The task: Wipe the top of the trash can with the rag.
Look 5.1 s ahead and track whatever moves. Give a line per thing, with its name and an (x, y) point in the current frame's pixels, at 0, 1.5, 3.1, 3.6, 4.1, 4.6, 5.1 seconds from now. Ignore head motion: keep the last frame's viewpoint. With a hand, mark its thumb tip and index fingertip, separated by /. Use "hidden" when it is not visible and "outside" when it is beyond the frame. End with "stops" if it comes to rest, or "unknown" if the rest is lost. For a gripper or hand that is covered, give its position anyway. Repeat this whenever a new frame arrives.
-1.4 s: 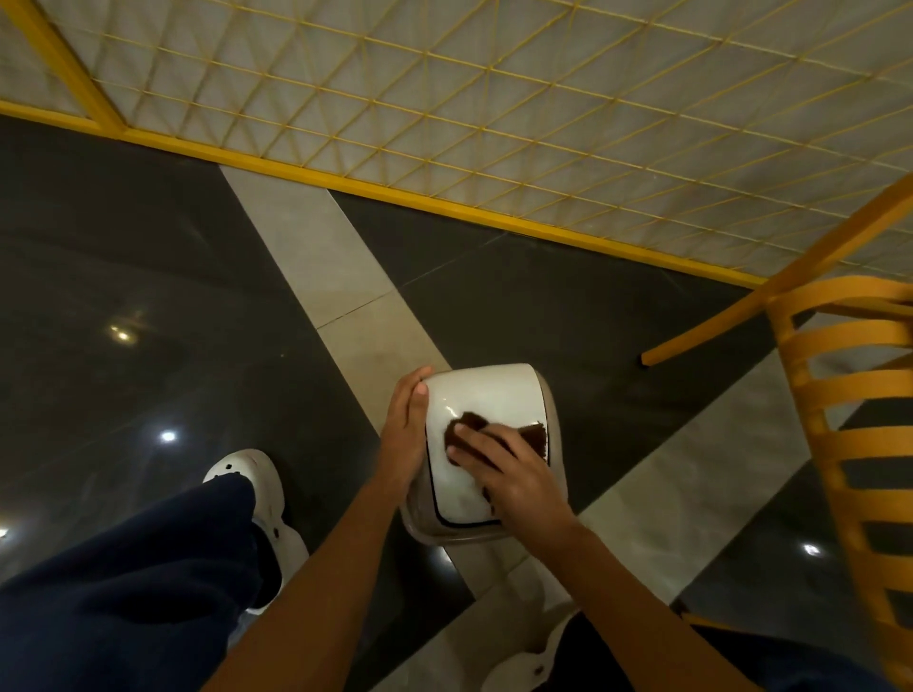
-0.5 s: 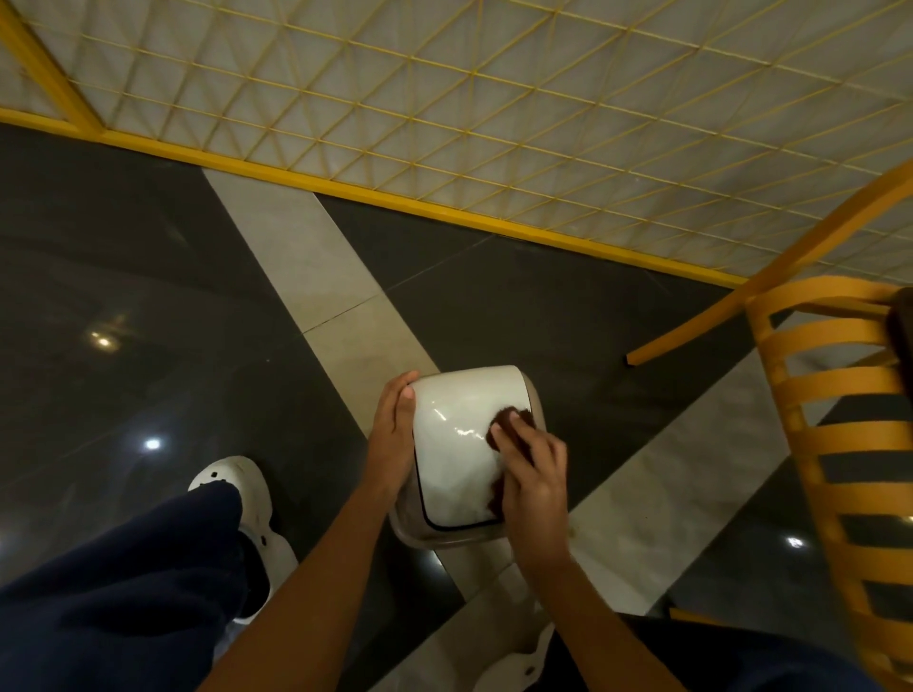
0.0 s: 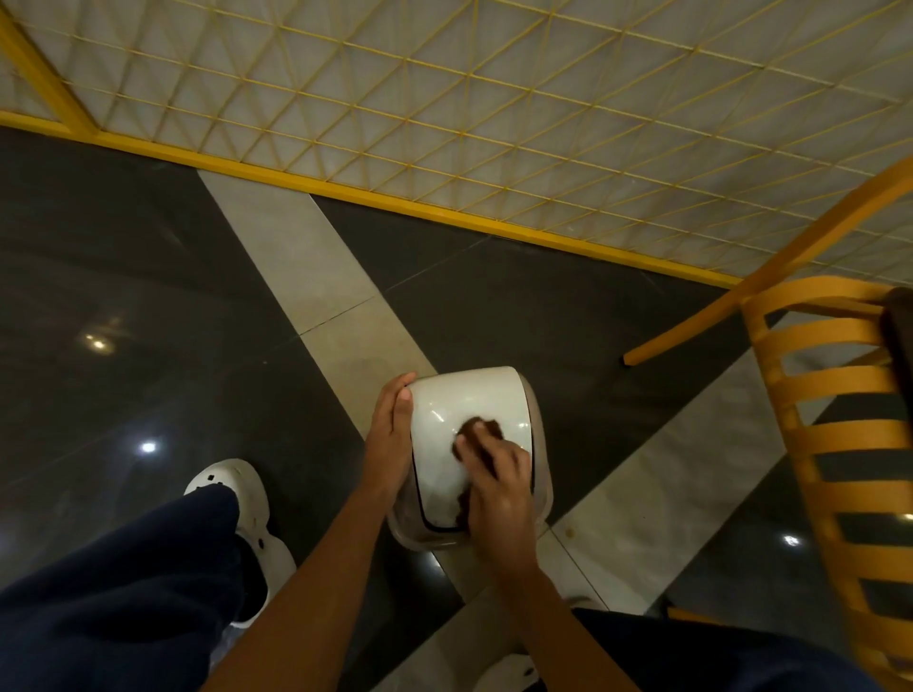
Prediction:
dark brown rag: (478, 457) (475, 442) (496, 449) (488, 485) (473, 504) (463, 492) (460, 428)
right hand: (457, 471)/(462, 434) (441, 529)/(427, 449) (486, 480)/(487, 436) (482, 478)/(505, 459) (497, 495)/(513, 497) (460, 477)/(488, 478) (441, 441)/(436, 404)

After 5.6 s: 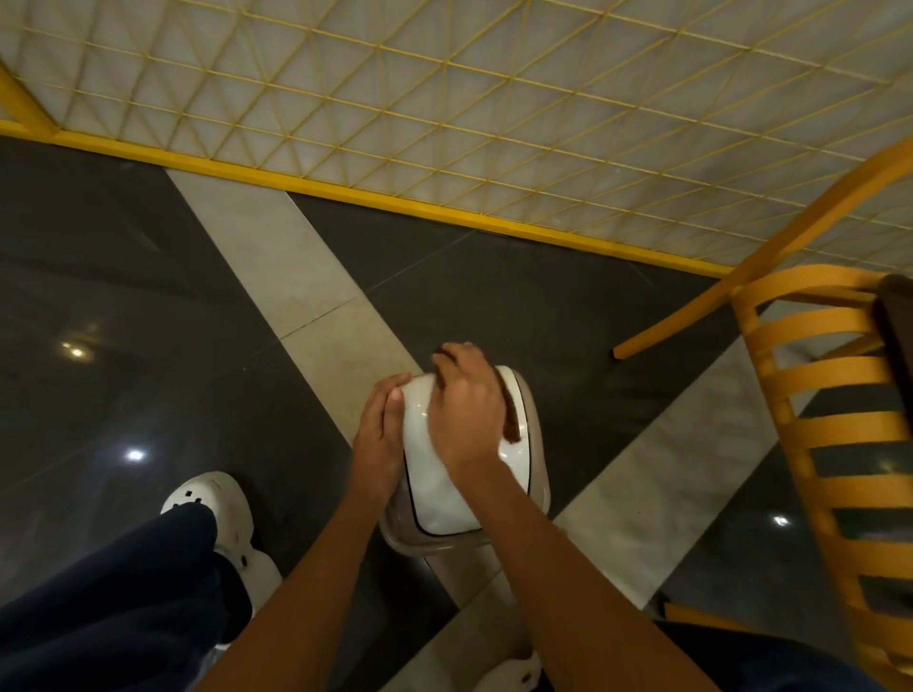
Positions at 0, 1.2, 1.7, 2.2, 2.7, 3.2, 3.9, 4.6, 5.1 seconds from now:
dark brown rag: (485, 399) (524, 412) (508, 410) (501, 410) (467, 415) (410, 429) (398, 487) (404, 431) (398, 463)
left hand: (402, 390)/(410, 378) (399, 389)/(408, 368) (408, 388)/(416, 370) (408, 386)/(406, 364) (478, 377)/(435, 338) (401, 394)/(392, 364) (374, 464)/(365, 438) (395, 402)/(395, 377) (374, 430)/(368, 410)
right hand: (431, 396)/(440, 368) (535, 371)/(525, 355) (449, 397)/(461, 352) (438, 389)/(455, 352) (501, 382)/(487, 370) (499, 387)/(488, 376) (497, 387)/(485, 383) stops

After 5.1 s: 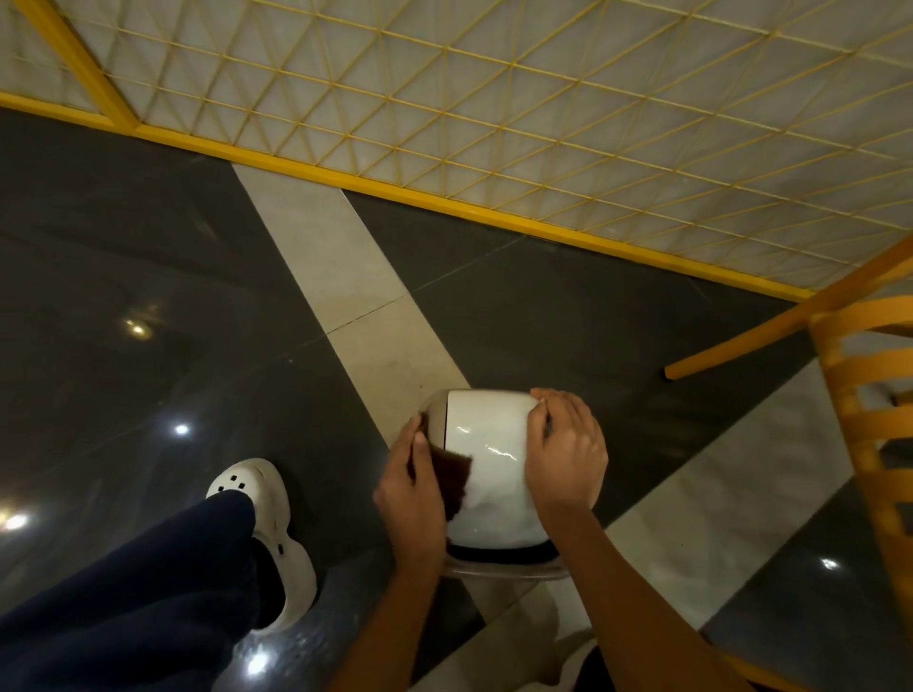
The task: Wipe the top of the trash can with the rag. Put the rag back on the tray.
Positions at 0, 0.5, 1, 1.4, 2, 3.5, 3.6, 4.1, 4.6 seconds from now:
dark brown rag: (442, 474) (466, 424) (504, 407) (500, 420) (505, 416) (536, 437) (551, 438) (578, 336) outside
left hand: (421, 437)/(415, 416) (482, 375)/(485, 370) (539, 384)/(533, 343) (477, 352)/(453, 319) (446, 392)/(442, 376) (449, 397)/(445, 378) (452, 397)/(447, 377) (470, 346)/(461, 340) outside
right hand: (546, 404)/(534, 400) (545, 406)/(535, 397) (550, 403)/(573, 371) (568, 387)/(553, 363) (501, 378)/(499, 381) (524, 403)/(516, 378) (526, 398)/(514, 370) (591, 297)/(577, 271) outside

